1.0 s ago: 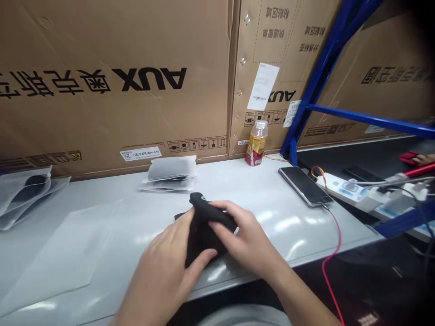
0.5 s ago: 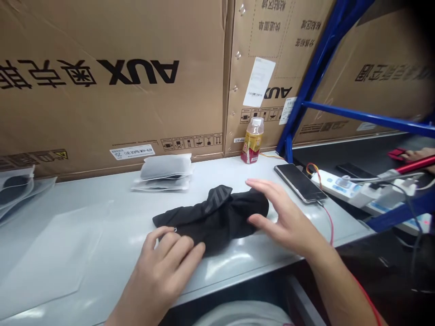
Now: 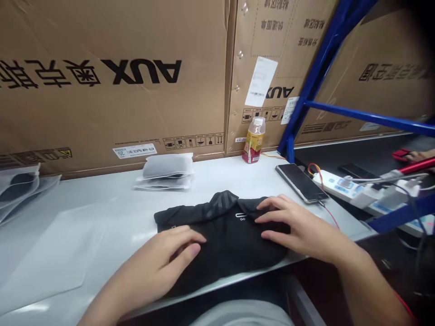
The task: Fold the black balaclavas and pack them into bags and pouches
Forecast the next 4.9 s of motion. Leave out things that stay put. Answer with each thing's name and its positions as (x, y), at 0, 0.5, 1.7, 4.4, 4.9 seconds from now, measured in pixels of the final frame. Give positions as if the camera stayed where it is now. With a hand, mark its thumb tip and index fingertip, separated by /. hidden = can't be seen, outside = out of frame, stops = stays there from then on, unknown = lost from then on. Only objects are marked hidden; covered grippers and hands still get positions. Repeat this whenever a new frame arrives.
black balaclava with white logos: (221, 240) (216, 238) (205, 247) stops
folded black balaclava: (168, 168) (168, 168) (166, 169) (198, 249) (228, 215)
frosted zip pouch: (168, 166) (168, 166) (163, 166) (181, 246) (115, 248)
left hand: (194, 247)/(204, 245) (206, 221)/(202, 189) (135, 175)/(136, 177) (164, 283)/(185, 237) unknown
right hand: (265, 234)/(259, 227) (247, 211)/(241, 188) (263, 208)/(258, 196) (208, 246)/(209, 200) (245, 205)/(240, 191)

